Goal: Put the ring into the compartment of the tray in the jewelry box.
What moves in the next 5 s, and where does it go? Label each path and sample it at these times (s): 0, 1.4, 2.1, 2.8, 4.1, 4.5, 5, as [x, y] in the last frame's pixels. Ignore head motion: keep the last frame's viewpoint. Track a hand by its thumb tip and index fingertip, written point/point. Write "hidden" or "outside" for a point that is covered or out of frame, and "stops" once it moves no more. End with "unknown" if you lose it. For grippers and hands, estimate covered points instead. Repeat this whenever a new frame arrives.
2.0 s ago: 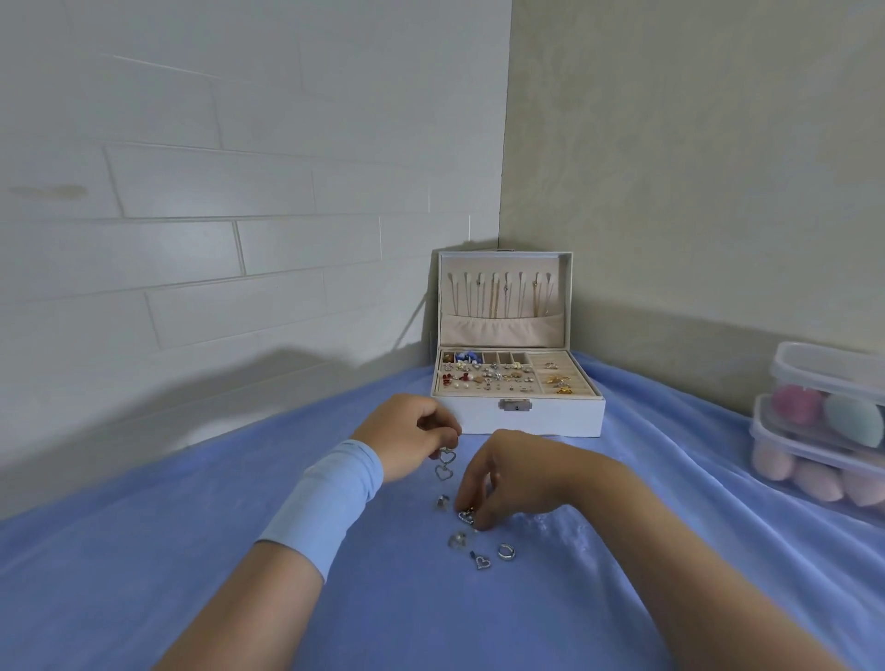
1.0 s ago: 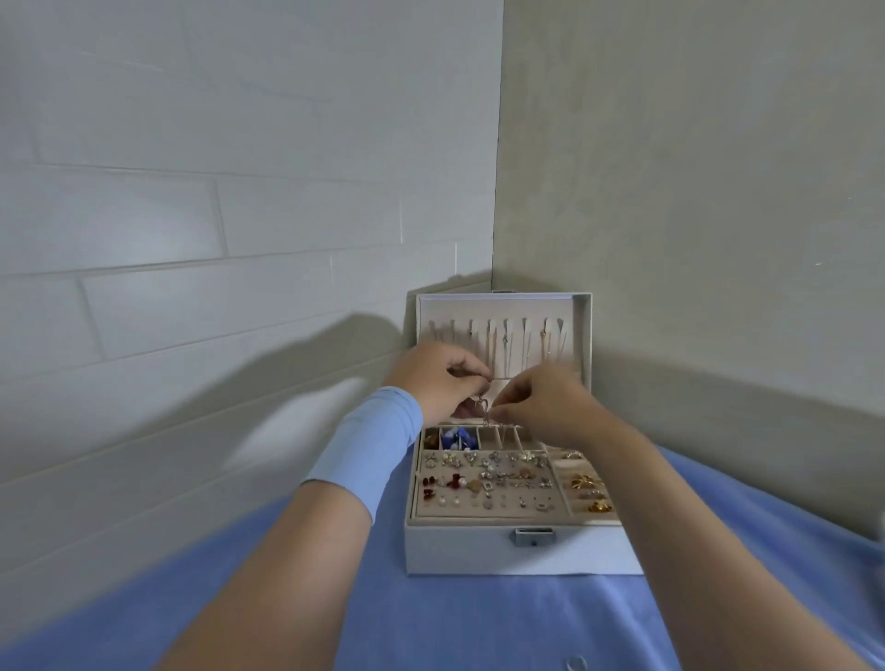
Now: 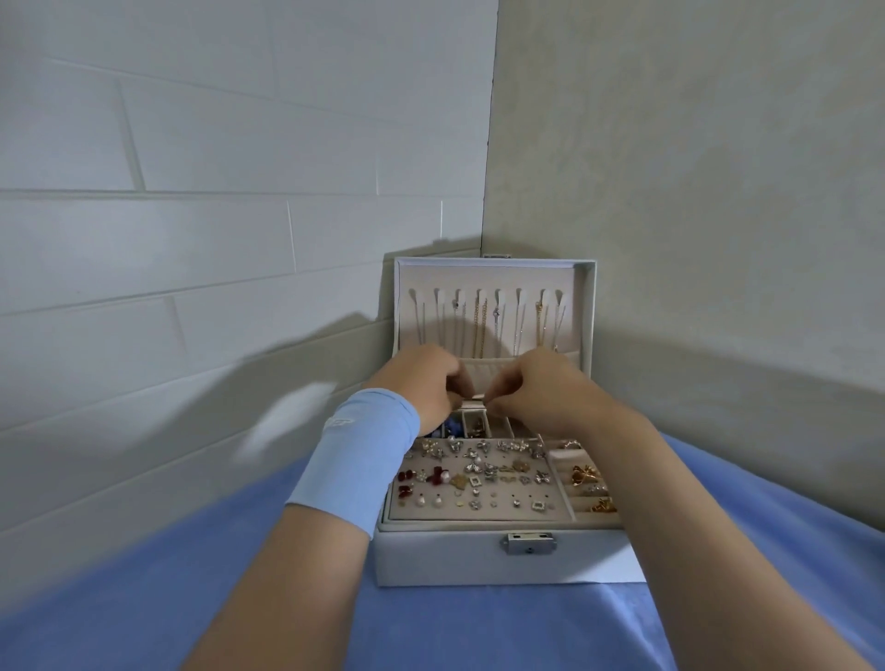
silver hoop ring: outside outside hidden hidden hidden [508, 391] [501, 394]
left hand: [454, 390]/[477, 391] outside outside [442, 442]/[463, 447] [494, 385]/[498, 397] [497, 385]/[508, 388] [499, 370]/[507, 383]
right hand: [489, 403]/[481, 406] outside outside [495, 476]/[495, 474] [502, 404]/[499, 395] [518, 388]/[509, 387] [506, 394]/[505, 387]

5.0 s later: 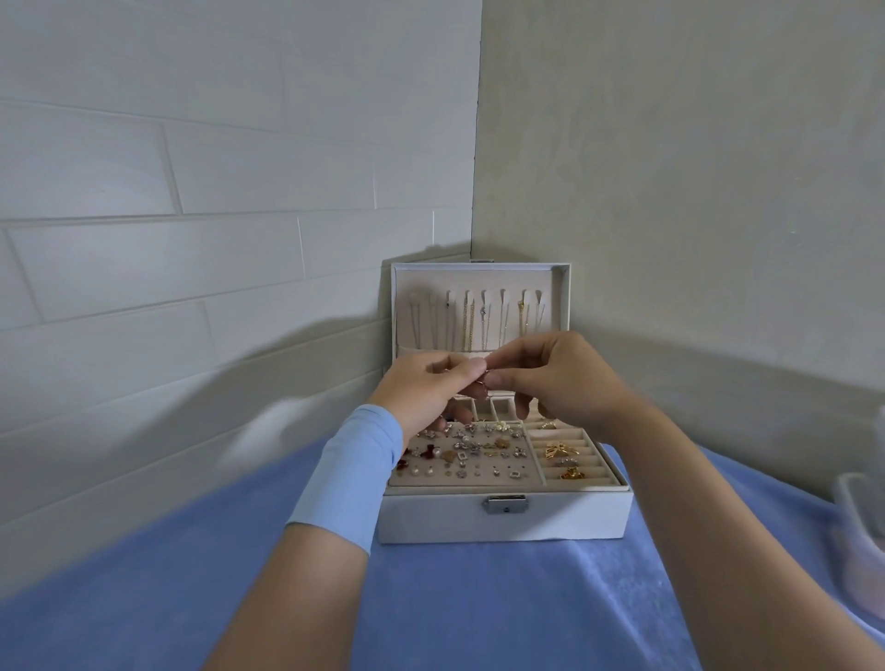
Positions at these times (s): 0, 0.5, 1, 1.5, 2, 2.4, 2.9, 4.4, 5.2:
small silver heart earring: hidden hidden hidden outside hidden hidden hidden [497, 388] hidden
left hand: [481, 359]/[488, 371] [476, 414]/[488, 403] [483, 446]/[483, 442] outside outside [446, 539]/[448, 538] [470, 372]/[485, 375] [478, 363]/[486, 369] [458, 399]/[478, 405]
right hand: [487, 380]/[486, 374] [504, 400]/[487, 389] [488, 435]/[482, 436] outside outside [485, 543]/[485, 539] [500, 375]/[500, 373] [499, 392]/[496, 391] [483, 403]/[480, 408]

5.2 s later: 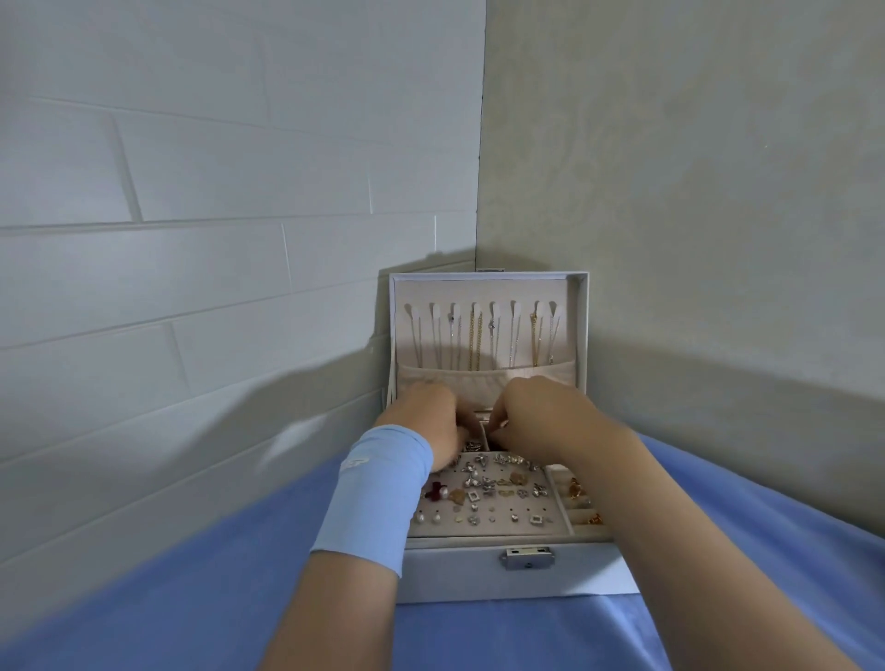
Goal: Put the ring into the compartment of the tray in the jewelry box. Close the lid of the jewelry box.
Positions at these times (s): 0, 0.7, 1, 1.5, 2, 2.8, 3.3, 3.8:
white jewelry box lid: [488, 340] [488, 340] [488, 340] [488, 340] [488, 340] [488, 340] [486, 341] [493, 369]
left hand: [466, 425]/[487, 431] [467, 425]/[466, 438] [458, 427]/[468, 432] [461, 424]/[472, 425] [460, 425]/[469, 429] [445, 375]/[465, 375] [445, 301]/[435, 251] [451, 366]/[453, 313]
right hand: [493, 429]/[489, 434] [504, 417]/[501, 409] [503, 413]/[497, 410] [507, 411]/[500, 409] [506, 418]/[502, 414] [467, 397]/[466, 405] [506, 302]/[501, 247] [553, 353]/[537, 322]

